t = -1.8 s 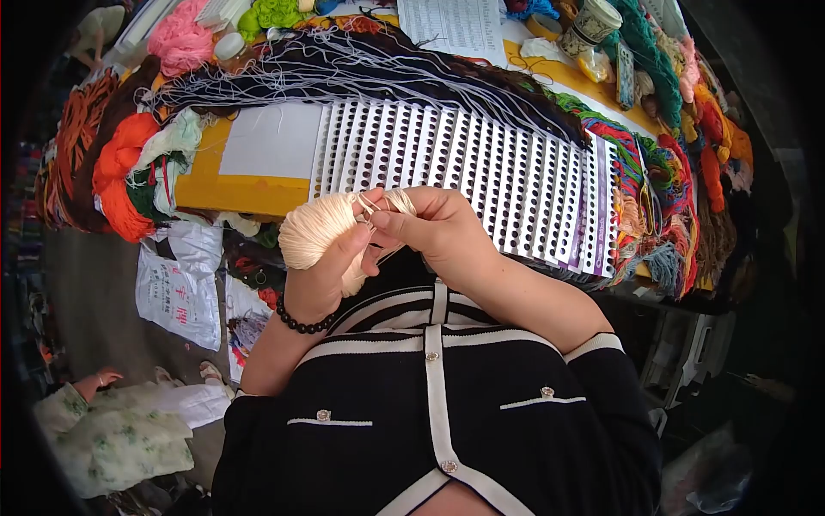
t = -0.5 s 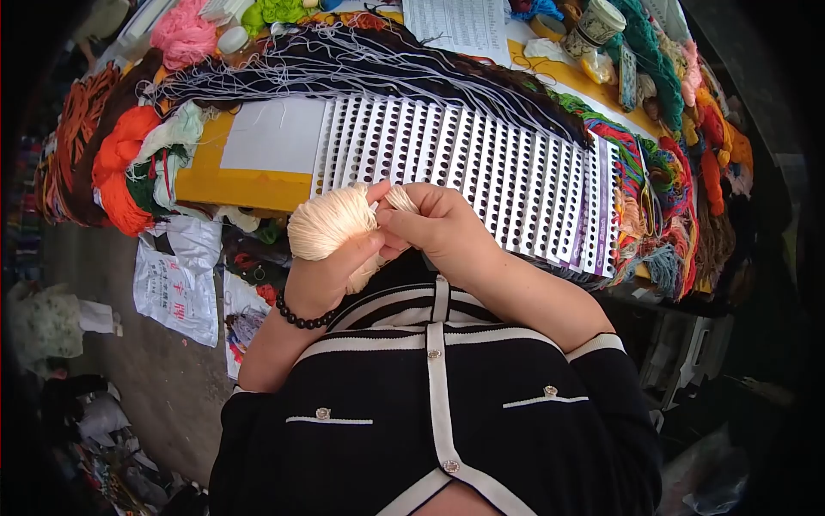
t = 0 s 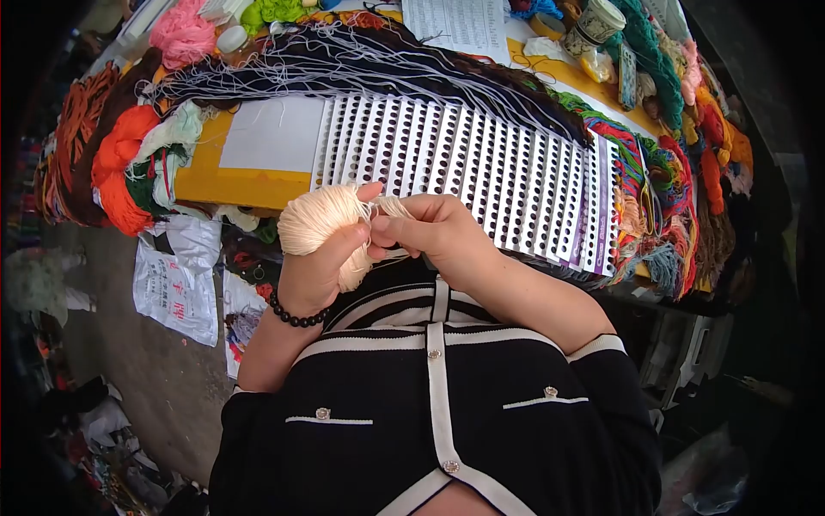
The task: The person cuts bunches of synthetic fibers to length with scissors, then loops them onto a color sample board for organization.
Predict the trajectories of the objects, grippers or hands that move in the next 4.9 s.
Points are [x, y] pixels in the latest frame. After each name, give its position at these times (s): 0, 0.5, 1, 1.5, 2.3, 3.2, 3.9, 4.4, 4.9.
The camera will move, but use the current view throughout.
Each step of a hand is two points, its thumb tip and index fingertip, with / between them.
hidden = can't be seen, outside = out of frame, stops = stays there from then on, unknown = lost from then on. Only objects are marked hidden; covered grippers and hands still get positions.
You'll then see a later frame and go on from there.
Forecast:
large cream fiber skein: [318, 221] [319, 222] [232, 251] [210, 279] [260, 197] [287, 146] [274, 146] [291, 131] [230, 163]
thin bunch of cream fibers: [392, 208] [400, 207] [479, 116] [566, 133] [384, 102] [415, 166] [412, 166] [375, 141] [285, 107]
left hand: [363, 227]/[374, 190] [365, 225]/[375, 199] [159, 248]/[155, 237] [137, 284]/[141, 282] [314, 186]/[312, 181] [322, 101]/[323, 99] [305, 111]/[304, 98] [331, 105]/[340, 89] [217, 91]/[228, 88]
right hand: [383, 219]/[378, 235] [384, 221]/[377, 233] [560, 104]/[539, 91] [700, 100]/[694, 99] [324, 181]/[313, 168] [339, 99]/[342, 115] [326, 106]/[339, 111] [340, 84]/[337, 90] [339, 102]/[345, 106]

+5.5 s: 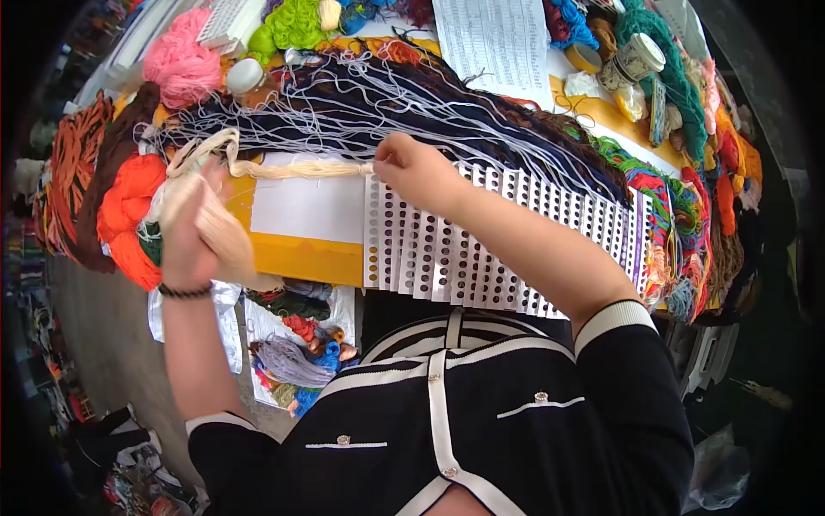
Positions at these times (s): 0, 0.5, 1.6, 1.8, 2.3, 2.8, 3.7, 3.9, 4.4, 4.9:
large cream fiber skein: [217, 226] [310, 281] [319, 285] [312, 279] [313, 280] [335, 283] [315, 283] [325, 284] [323, 289] [322, 291]
left hand: [199, 184]/[215, 169] [358, 288]/[358, 232] [353, 285]/[365, 243] [342, 275]/[356, 245] [347, 260]/[360, 239] [385, 283]/[379, 233] [350, 277]/[357, 241] [364, 280]/[366, 238] [366, 280]/[371, 245] [365, 274]/[373, 249]
right hand: [378, 170]/[381, 167] [362, 266]/[355, 270] [401, 247]/[389, 249] [394, 254]/[382, 255] [388, 259]/[376, 255] [380, 269]/[374, 271] [400, 235]/[381, 237] [384, 260]/[373, 260] [384, 274]/[374, 277] [381, 275]/[373, 274]

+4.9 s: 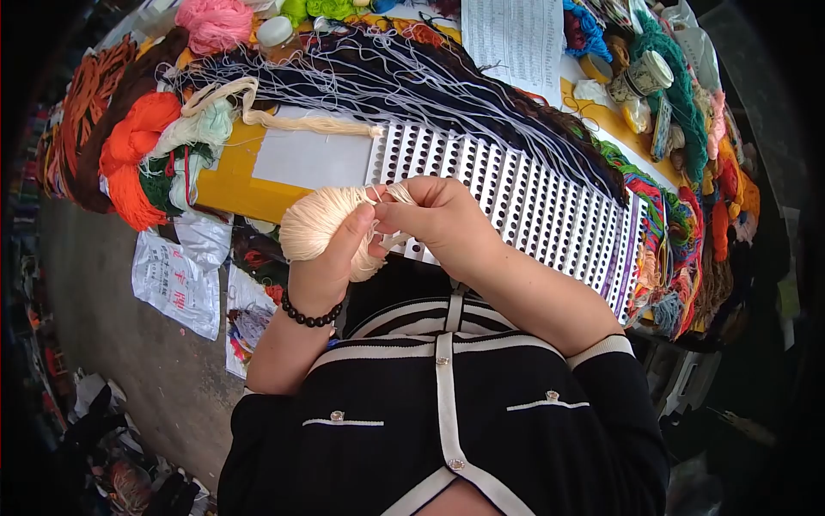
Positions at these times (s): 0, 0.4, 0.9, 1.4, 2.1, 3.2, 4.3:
large cream fiber skein: [318, 223] [318, 218] [324, 219] [328, 221] [332, 219] [320, 226] [232, 263]
thin bunch of cream fibers: [400, 193] [397, 178] [402, 191] [400, 195] [396, 188] [399, 194] [486, 183]
left hand: [365, 210]/[376, 190] [356, 220]/[370, 185] [366, 220]/[377, 184] [373, 222]/[384, 188] [376, 224]/[381, 183] [356, 210]/[373, 203] [286, 238]/[312, 217]
right hand: [381, 211]/[372, 212] [395, 189]/[385, 194] [384, 209]/[382, 217] [381, 217]/[382, 226] [383, 203]/[379, 212] [387, 212]/[378, 214] [422, 251]/[414, 233]

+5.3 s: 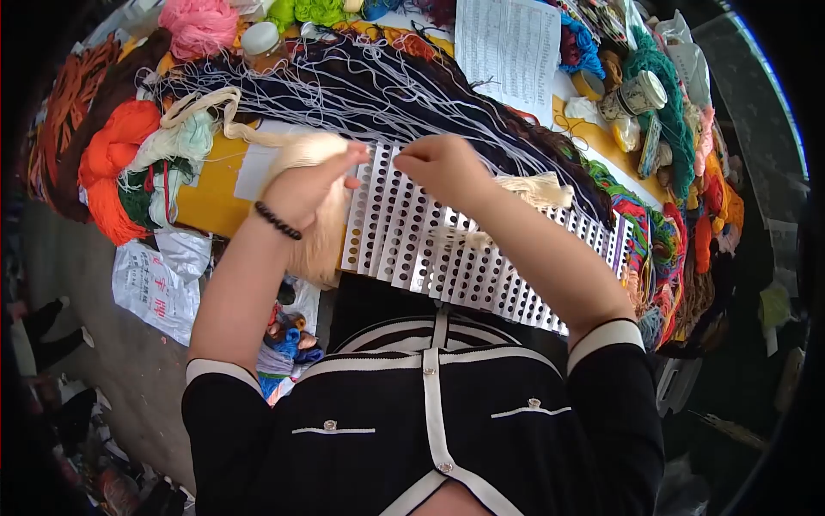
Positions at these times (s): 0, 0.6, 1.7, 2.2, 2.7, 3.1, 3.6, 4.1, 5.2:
large cream fiber skein: [309, 187] [322, 170] [333, 169] [261, 199] [219, 175] [300, 239] [315, 254] stops
thin bunch of cream fibers: [528, 193] [522, 182] [433, 166] [330, 131] [271, 143] stops
left hand: [355, 150]/[364, 150] [381, 151]/[380, 141] [383, 147]/[387, 130] [252, 103]/[263, 93] [207, 115]/[224, 107] [351, 256]/[358, 207] [370, 265]/[377, 220] [360, 258]/[373, 222] [362, 246]/[370, 232]
right hand: [406, 161]/[410, 164] [386, 150]/[396, 169] [405, 142]/[398, 145] [405, 151]/[402, 152] [402, 158]/[402, 153] [352, 242]/[345, 243] [379, 255]/[368, 251] stops

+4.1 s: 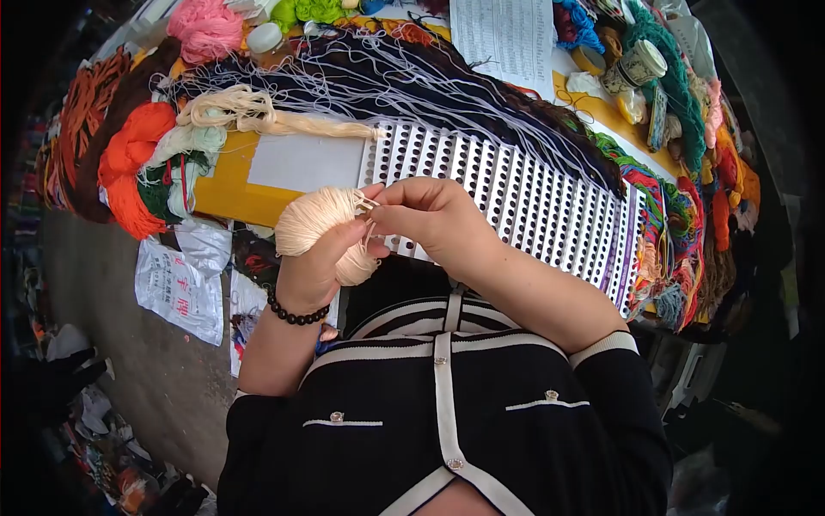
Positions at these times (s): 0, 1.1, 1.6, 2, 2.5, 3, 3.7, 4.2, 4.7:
left hand: [360, 220]/[373, 188] [362, 210]/[371, 198] [345, 218]/[359, 190] [379, 227]/[382, 189] [359, 211]/[371, 198] [360, 208]/[365, 201] [356, 209]/[359, 196] [369, 223]/[374, 189] [360, 211]/[370, 199]
right hand: [380, 217]/[369, 215] [378, 215]/[366, 213] [405, 182]/[389, 192] [379, 215]/[378, 224] [379, 217]/[371, 215] [378, 216]/[378, 219] [382, 208]/[381, 212] [375, 215]/[372, 216] [380, 216]/[376, 223]

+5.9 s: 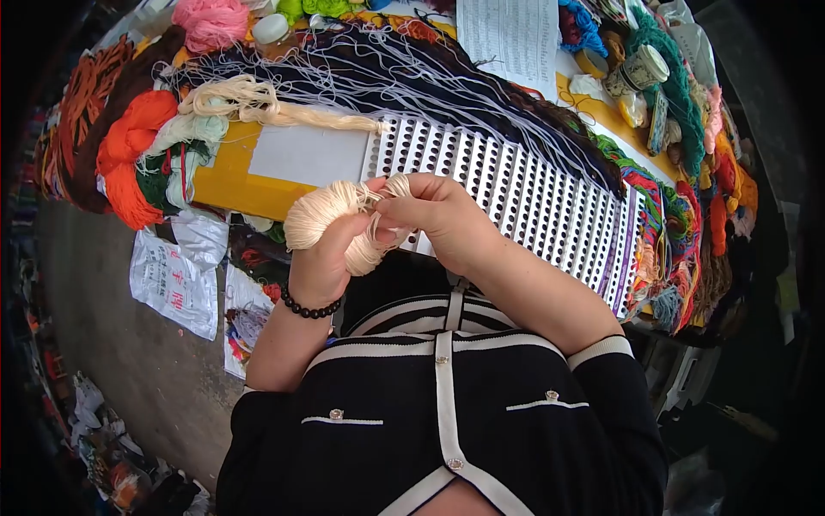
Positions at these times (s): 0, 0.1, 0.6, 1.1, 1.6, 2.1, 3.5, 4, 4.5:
large cream fiber skein: [322, 215] [315, 218] [252, 254] [234, 252] [337, 237] [253, 181] [352, 133] [340, 158] [256, 168]
thin bunch of cream fibers: [398, 186] [399, 174] [547, 172] [534, 159] [497, 166] [612, 185] [549, 168] [447, 154] [342, 112]
left hand: [361, 215]/[376, 186] [347, 217]/[362, 191] [149, 260]/[150, 252] [235, 233]/[250, 215] [407, 230]/[402, 227] [275, 151]/[285, 122] [387, 99]/[389, 90] [367, 101]/[376, 101] [251, 77]/[258, 65]
right hand: [386, 205]/[386, 210] [403, 181]/[396, 188] [697, 148]/[694, 147] [484, 199]/[475, 186] [424, 238]/[417, 228] [634, 112]/[633, 103] [423, 123]/[422, 128] [429, 127]/[426, 124] [431, 132]/[428, 126]

